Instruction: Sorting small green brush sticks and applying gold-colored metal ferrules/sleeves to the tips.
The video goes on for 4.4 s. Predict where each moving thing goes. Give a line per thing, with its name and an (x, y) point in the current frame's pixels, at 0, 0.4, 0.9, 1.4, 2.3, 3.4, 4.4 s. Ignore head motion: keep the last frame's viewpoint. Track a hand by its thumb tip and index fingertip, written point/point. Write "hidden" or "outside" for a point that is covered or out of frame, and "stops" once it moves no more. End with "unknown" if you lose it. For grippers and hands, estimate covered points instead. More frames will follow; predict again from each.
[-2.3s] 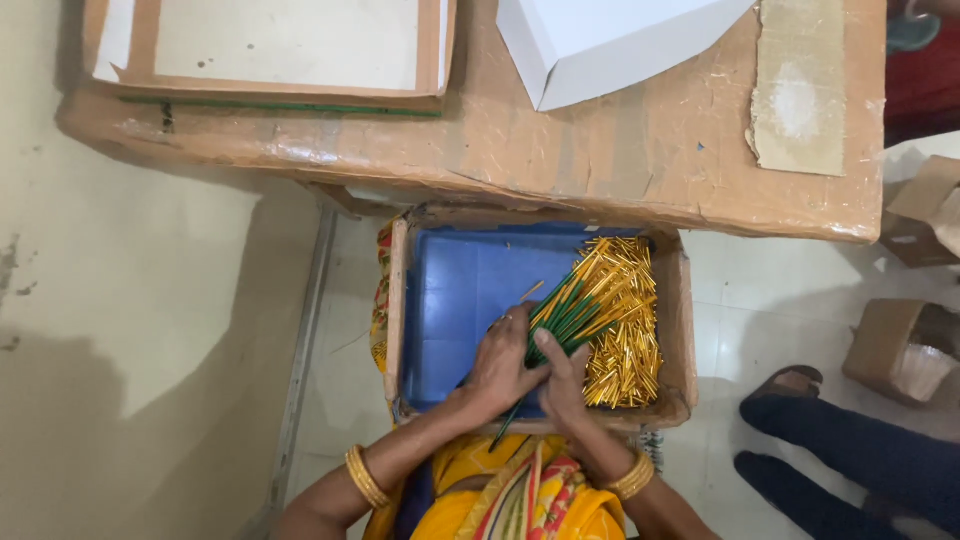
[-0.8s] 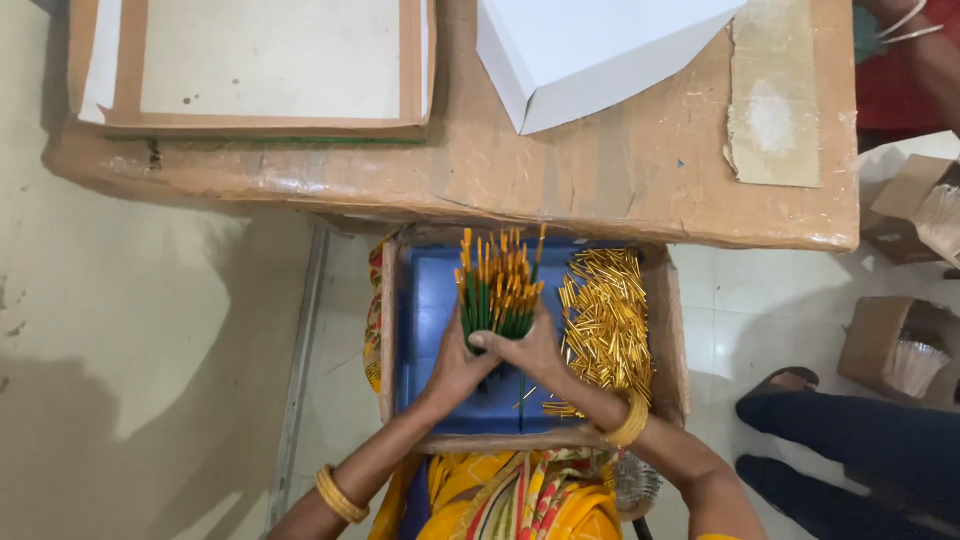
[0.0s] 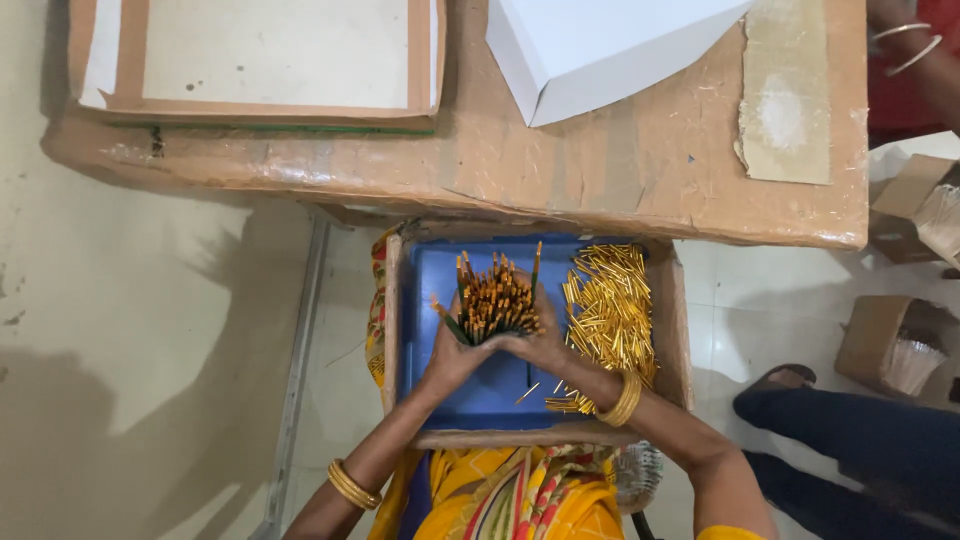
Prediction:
bundle of green brushes with gold tips: (494, 306) (511, 373) (508, 334) (508, 318) (520, 236) (344, 18) (347, 38)
left hand: (506, 340)/(486, 290) (514, 408)/(504, 357) (512, 358)/(501, 305) (505, 347)/(496, 296) (514, 284)/(507, 240) outside outside
right hand: (487, 344)/(515, 278) (504, 407)/(519, 356) (504, 359)/(505, 304) (505, 347)/(504, 294) (510, 259)/(513, 235) (355, 20)/outside outside

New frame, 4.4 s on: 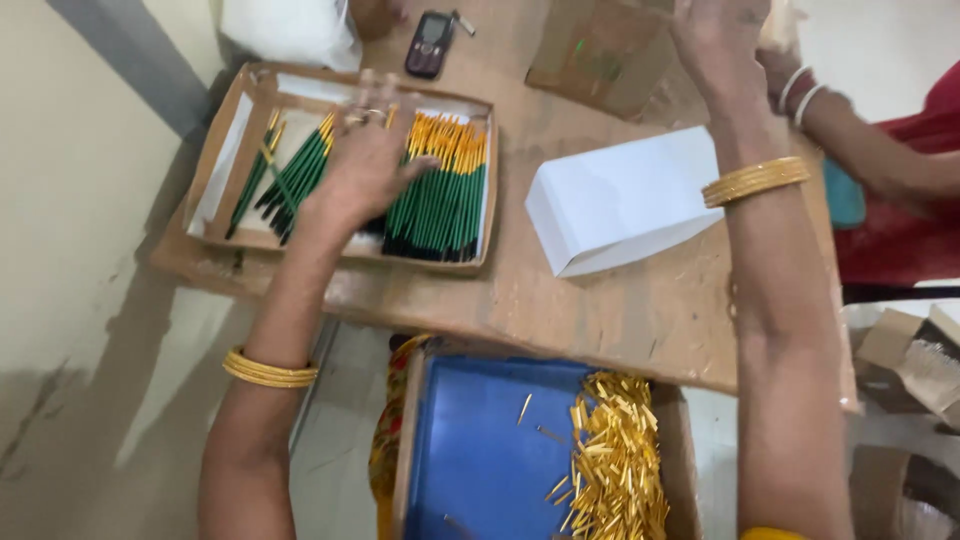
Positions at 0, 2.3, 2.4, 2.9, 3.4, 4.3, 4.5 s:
bundle of green brushes with gold tips: (393, 183) (370, 186) stops
bundle of bare green brush sticks: hidden (734, 54) (756, 92) (695, 251) (523, 447) (444, 424) (476, 445)
brown cardboard box of sticks: (603, 54) (642, 67) (640, 55) (640, 79) hidden hidden hidden
left hand: (438, 161)/(411, 87) (570, 95)/(563, 30) (577, 86)/(567, 37) (656, 269)/(681, 208) (542, 475)/(558, 422) (458, 413)/(455, 392) (494, 435)/(495, 417)
right hand: (687, 7)/(700, 0) (731, 60)/(752, 6) (714, 121)/(737, 65) (655, 281)/(679, 253) (527, 494)/(501, 471) (492, 411)/(494, 397) (567, 390)/(566, 374)

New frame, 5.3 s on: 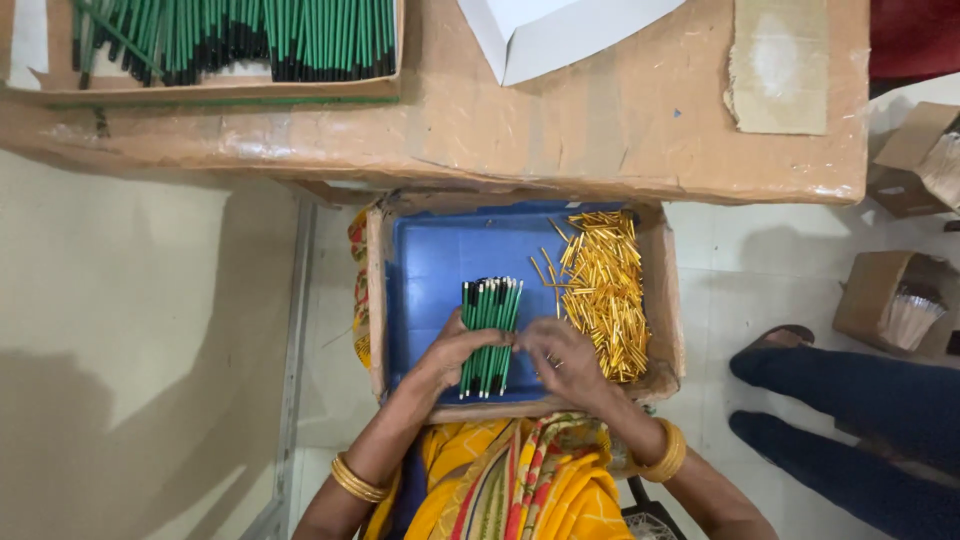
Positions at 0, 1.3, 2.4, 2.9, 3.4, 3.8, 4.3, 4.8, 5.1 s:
bundle of bare green brush sticks: (487, 336) (484, 327) (506, 345) (484, 338) (484, 340) (489, 348) (484, 349) stops
bundle of bare green brush sticks: hidden hidden hidden (557, 325) (541, 371) (546, 334) (553, 335) (531, 382) (530, 376)
right hand: (529, 348)/(526, 328) (513, 365)/(507, 354) (522, 325)/(521, 328) (546, 314)/(542, 327) (532, 370)/(511, 355) (519, 330)/(526, 340) (536, 332)/(534, 337) (526, 404)/(498, 368) (520, 381)/(498, 362)

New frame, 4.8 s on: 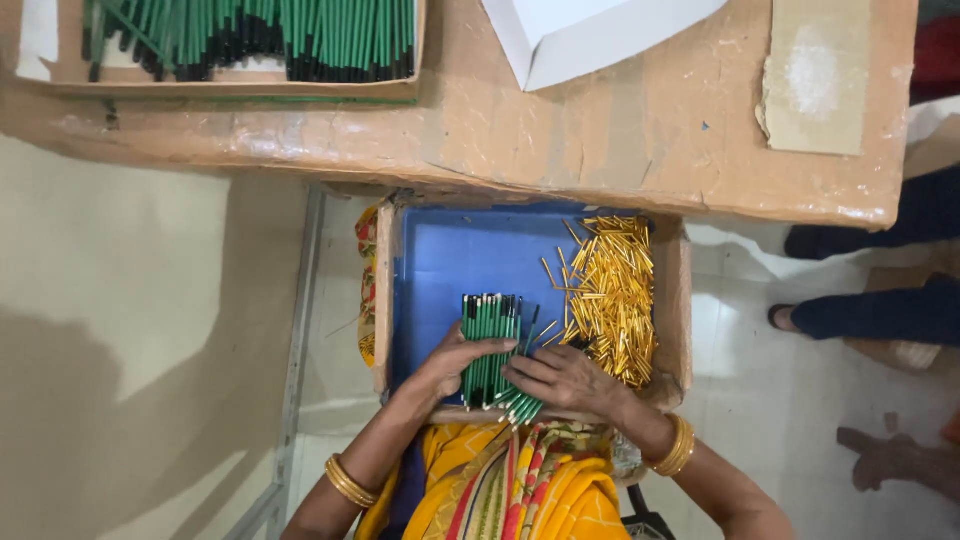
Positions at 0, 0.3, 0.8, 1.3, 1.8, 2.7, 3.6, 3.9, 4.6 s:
bundle of bare green brush sticks: (487, 349) (489, 350) (495, 349) (494, 350) (491, 348) (494, 347) (423, 318) (482, 330) (492, 344)
bundle of bare green brush sticks: (540, 386) (539, 379) (559, 339) (570, 342) (542, 383) (563, 348) (516, 321) (570, 317) (587, 325)
left hand: (510, 342)/(509, 335) (508, 349)/(510, 337) (520, 350)/(521, 336) (516, 351)/(520, 336) (512, 345)/(514, 335) (518, 341)/(520, 326) (443, 309)/(439, 285) (507, 326)/(506, 313) (516, 344)/(518, 327)
right hand: (535, 407)/(507, 369) (529, 383)/(508, 364) (530, 338)/(537, 342) (551, 334)/(551, 334) (532, 386)/(516, 366) (539, 338)/(543, 328) (524, 328)/(515, 312) (546, 316)/(548, 321) (562, 314)/(564, 310)

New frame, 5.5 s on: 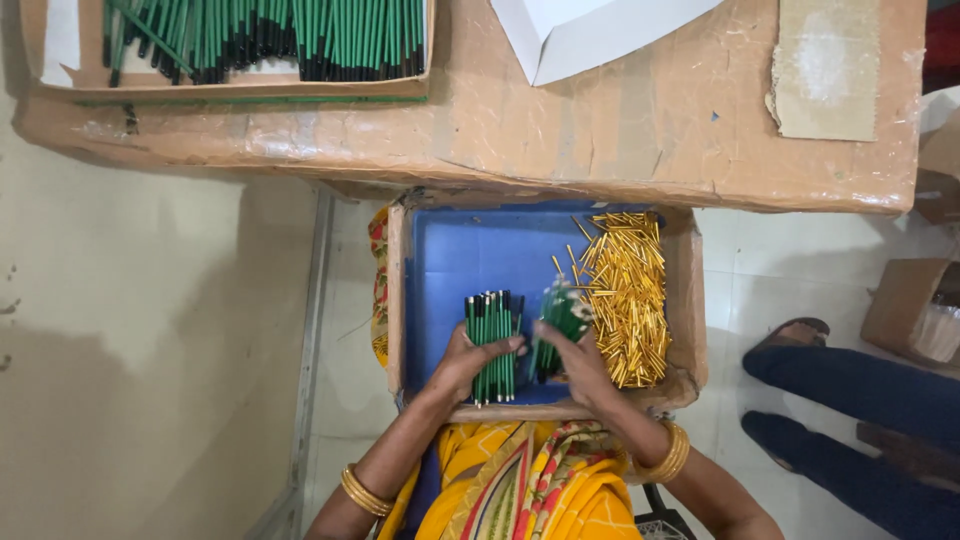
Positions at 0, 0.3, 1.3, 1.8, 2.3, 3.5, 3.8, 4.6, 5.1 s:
bundle of bare green brush sticks: (557, 328) (537, 385) (562, 329) (556, 344) (540, 378) (562, 323) (538, 380) (557, 377) (545, 327)
left hand: (517, 340)/(516, 330) (514, 338)/(511, 329) (518, 345)/(518, 337) (508, 337)/(515, 329) (513, 338)/(511, 332) (525, 346)/(525, 336) (517, 342)/(516, 331) (508, 347)/(522, 318) (516, 348)/(519, 305)
right hand: (537, 330)/(538, 320) (526, 383)/(516, 351) (534, 331)/(538, 324) (538, 361)/(541, 343) (533, 376)/(514, 359) (539, 327)/(548, 318) (528, 367)/(529, 336) (540, 381)/(529, 365) (522, 327)/(519, 313)

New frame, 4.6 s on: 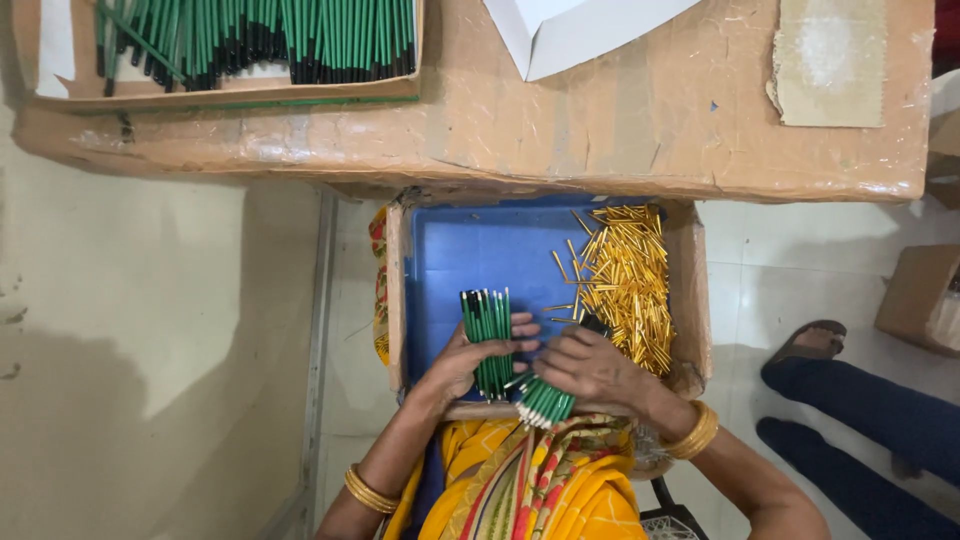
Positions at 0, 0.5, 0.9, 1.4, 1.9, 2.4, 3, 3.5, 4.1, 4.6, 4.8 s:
bundle of bare green brush sticks: (489, 343) (492, 346) (492, 348) (491, 346) (491, 345) (487, 338) (490, 337) (486, 345) (491, 349) (497, 343) (506, 328)
bundle of bare green brush sticks: (561, 375) (549, 325) (565, 339) (561, 343) (563, 335) (542, 377) (531, 374) (550, 348) (558, 321) (549, 365) (526, 378)
left hand: (512, 345)/(527, 316) (520, 346)/(524, 303) (505, 344)/(524, 324) (520, 357)/(529, 312) (503, 342)/(526, 317) (510, 355)/(526, 322) (501, 347)/(520, 320) (506, 355)/(526, 311) (517, 345)/(523, 307) (496, 358)/(527, 320) (500, 365)/(517, 338)
right hand: (544, 379)/(534, 363) (526, 325)/(523, 311) (548, 360)/(548, 339) (532, 355)/(537, 333) (539, 362)/(540, 336) (532, 360)/(527, 346) (527, 372)/(524, 332) (527, 358)/(526, 333) (528, 335)/(529, 310) (538, 375)/(541, 342) (533, 377)/(513, 363)

